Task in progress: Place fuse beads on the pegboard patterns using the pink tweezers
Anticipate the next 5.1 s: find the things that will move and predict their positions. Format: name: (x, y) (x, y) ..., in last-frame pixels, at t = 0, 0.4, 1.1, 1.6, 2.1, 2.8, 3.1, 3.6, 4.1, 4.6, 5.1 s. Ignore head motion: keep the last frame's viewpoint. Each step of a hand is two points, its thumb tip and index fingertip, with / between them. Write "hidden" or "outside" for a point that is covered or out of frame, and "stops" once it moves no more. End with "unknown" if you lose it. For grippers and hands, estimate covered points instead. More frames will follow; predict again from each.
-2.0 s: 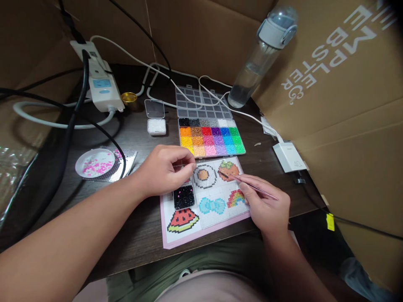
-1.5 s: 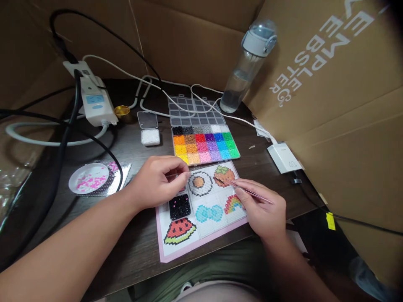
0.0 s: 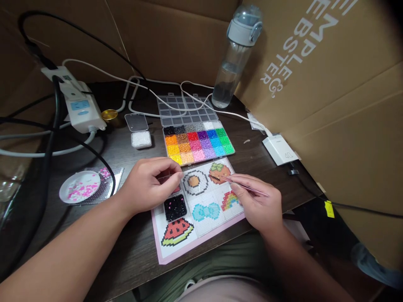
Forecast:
pink tweezers: (246, 187) (251, 189) (211, 226) (210, 230) (211, 229) (219, 230) (227, 228) (254, 188) (249, 188) stops
right hand: (233, 183)/(227, 179) (236, 187)/(232, 182) (199, 222)/(187, 224) (197, 227)/(184, 232) (198, 226)/(186, 232) (206, 224)/(196, 225) (213, 219)/(206, 217) (240, 185)/(237, 181) (235, 185)/(231, 182) stops

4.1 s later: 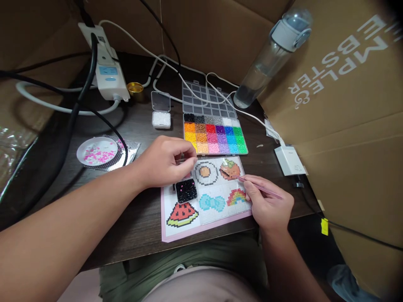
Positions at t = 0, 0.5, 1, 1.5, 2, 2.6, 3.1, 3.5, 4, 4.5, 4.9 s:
pink tweezers: (259, 187) (259, 186) (259, 186) (259, 187) (259, 187) (260, 186) (234, 221) (216, 217) (214, 215) stops
right hand: (245, 182)/(242, 178) (244, 182)/(242, 178) (244, 183)/(241, 178) (245, 182)/(242, 178) (244, 181)/(241, 177) (247, 181)/(244, 177) (220, 210)/(215, 204) (204, 213)/(196, 209) (202, 209)/(193, 207) (202, 209)/(193, 205) (200, 211)/(190, 207)

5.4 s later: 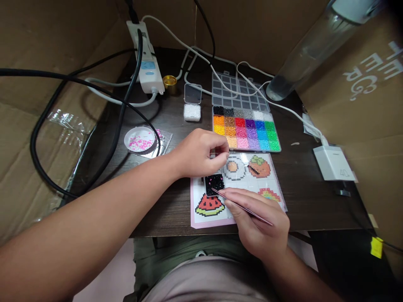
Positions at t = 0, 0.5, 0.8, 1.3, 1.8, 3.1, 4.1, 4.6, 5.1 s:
pink tweezers: (244, 207) (274, 217) (308, 194) (295, 189) (296, 189) (294, 189) (292, 186) (304, 187) (277, 197)
small clear box of black beads: (214, 185) (214, 185) (214, 185) (214, 185) (214, 185) (214, 185) (214, 185) (214, 185) (214, 176)
left hand: (224, 154)/(224, 160) (226, 153)/(223, 160) (226, 152)/(223, 159) (225, 151)/(223, 158) (225, 151)/(223, 158) (226, 152)/(223, 159) (224, 152)/(223, 159) (226, 151)/(223, 158) (225, 147)/(224, 151)
right hand: (229, 202)/(220, 198) (250, 203)/(249, 197) (285, 184)/(286, 178) (277, 183)/(276, 177) (277, 182)/(276, 177) (275, 181)/(273, 176) (276, 180)/(274, 171) (293, 180)/(291, 172) unknown

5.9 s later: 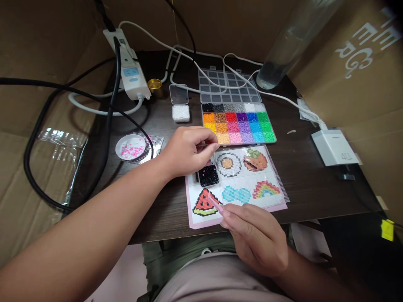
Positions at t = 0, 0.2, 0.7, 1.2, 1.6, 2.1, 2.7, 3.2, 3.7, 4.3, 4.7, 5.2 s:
right hand: (231, 220)/(223, 218) (231, 218)/(221, 220) (226, 218)/(218, 219) (229, 218)/(220, 219) (230, 219)/(221, 220) (231, 220)/(221, 220) (232, 222)/(223, 223) (235, 225)/(227, 226) (235, 225)/(228, 226) (234, 223)/(226, 225) stops

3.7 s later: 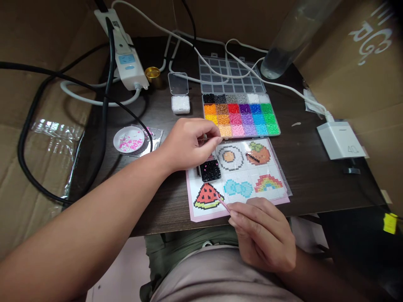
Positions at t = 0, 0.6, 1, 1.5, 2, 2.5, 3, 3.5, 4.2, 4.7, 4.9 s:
pink tweezers: (228, 209) (227, 208) (226, 207) (225, 207) (226, 207) (236, 207) (296, 145) (286, 149) (288, 151) stops
right hand: (236, 218)/(230, 219) (235, 216)/(227, 218) (234, 216)/(226, 218) (234, 216)/(226, 218) (234, 216)/(226, 217) (255, 218)/(248, 215) (293, 142)/(288, 141) (278, 148)/(275, 147) (280, 150)/(277, 149) stops

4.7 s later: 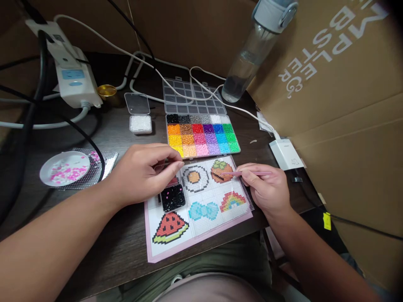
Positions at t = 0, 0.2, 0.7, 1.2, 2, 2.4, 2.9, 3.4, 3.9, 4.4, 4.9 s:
pink tweezers: (248, 173) (249, 173) (249, 174) (250, 174) (290, 165) (314, 167) (307, 165) (263, 179) (259, 176) (258, 177) (254, 177)
right hand: (241, 171)/(239, 172) (241, 171)/(239, 172) (241, 172)/(239, 172) (244, 173)/(242, 173) (297, 164)/(291, 167) (311, 166)/(322, 158) (315, 159)/(322, 146) (251, 177)/(249, 171) (241, 174)/(241, 171) (240, 175)/(240, 171) (237, 177)/(236, 172)

